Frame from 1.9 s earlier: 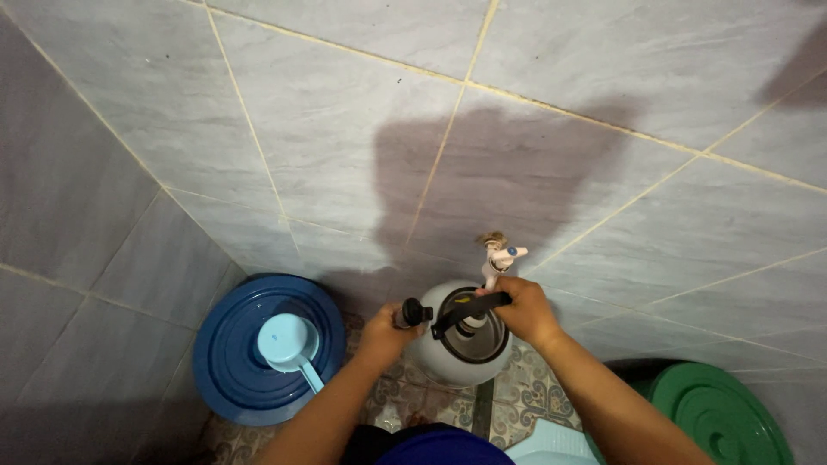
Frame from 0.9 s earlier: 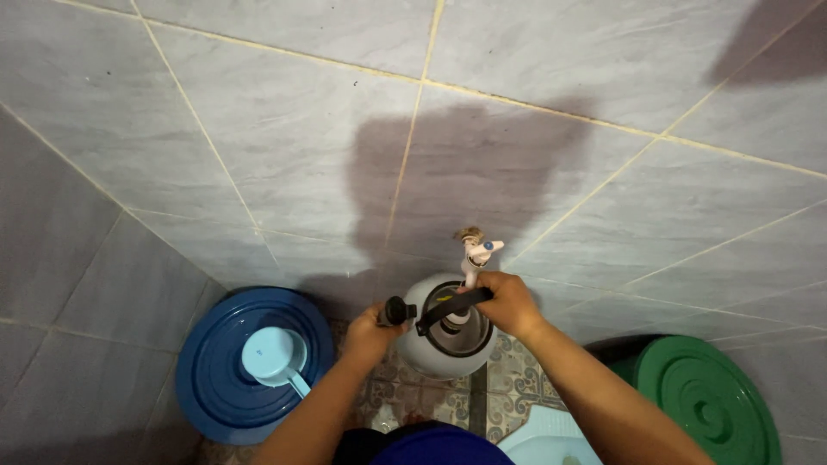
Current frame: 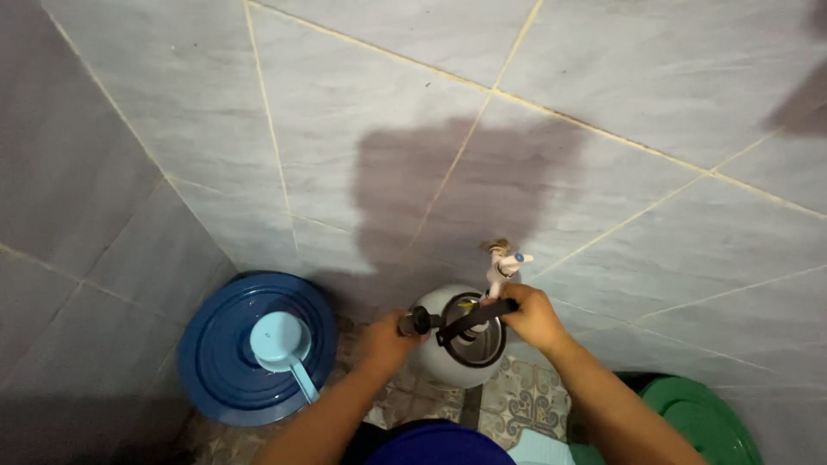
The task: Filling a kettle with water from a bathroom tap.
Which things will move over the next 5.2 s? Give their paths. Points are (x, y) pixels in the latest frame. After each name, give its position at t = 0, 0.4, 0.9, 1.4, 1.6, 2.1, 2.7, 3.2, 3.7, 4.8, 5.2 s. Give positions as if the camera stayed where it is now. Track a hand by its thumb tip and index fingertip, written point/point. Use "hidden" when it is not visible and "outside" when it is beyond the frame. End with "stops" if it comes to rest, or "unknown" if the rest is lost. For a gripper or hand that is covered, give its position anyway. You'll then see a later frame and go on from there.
left hand: (426, 335)/(405, 313) (422, 330)/(405, 308) (422, 334)/(405, 308) (423, 336)/(408, 315) (423, 338)/(407, 315) (416, 334)/(401, 309) (415, 343)/(403, 317) (414, 336)/(403, 312) (408, 328)/(404, 314) (417, 324)/(409, 328) (418, 323)/(409, 327)

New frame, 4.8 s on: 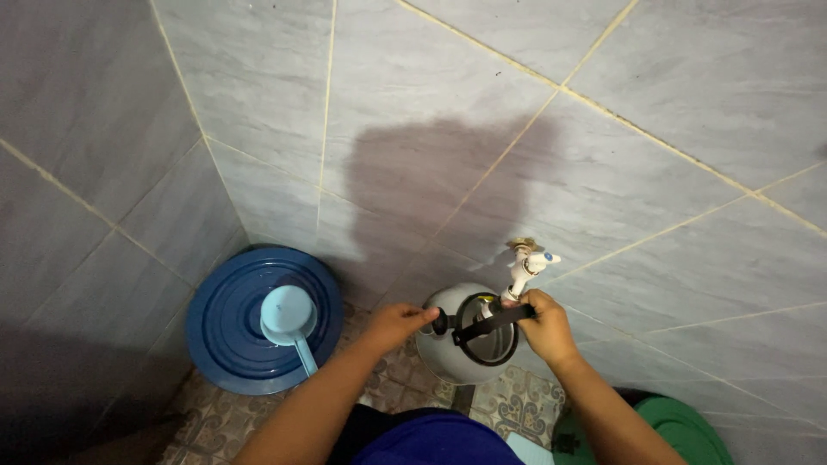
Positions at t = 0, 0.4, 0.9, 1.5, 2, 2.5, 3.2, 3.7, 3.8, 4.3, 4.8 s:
left hand: (436, 312)/(424, 316) (437, 312)/(424, 316) (437, 310)/(423, 317) (435, 307)/(422, 314) (437, 308)/(420, 315) (431, 305)/(417, 311) (431, 310)/(413, 305) (419, 295)/(412, 300) (420, 295)/(412, 301) (429, 289)/(419, 289) (540, 273)/(549, 257)

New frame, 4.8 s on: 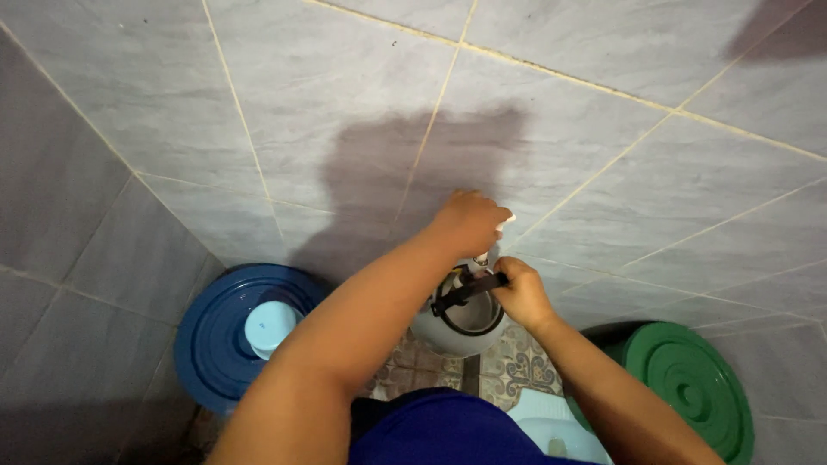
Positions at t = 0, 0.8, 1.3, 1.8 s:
left hand: (499, 235)/(505, 217) (506, 214)/(507, 210) (531, 231)/(509, 215) (500, 220)/(500, 221)
right hand: (489, 280)/(498, 274) (494, 291)/(500, 286) (487, 284)/(492, 278) (476, 290)/(495, 295)

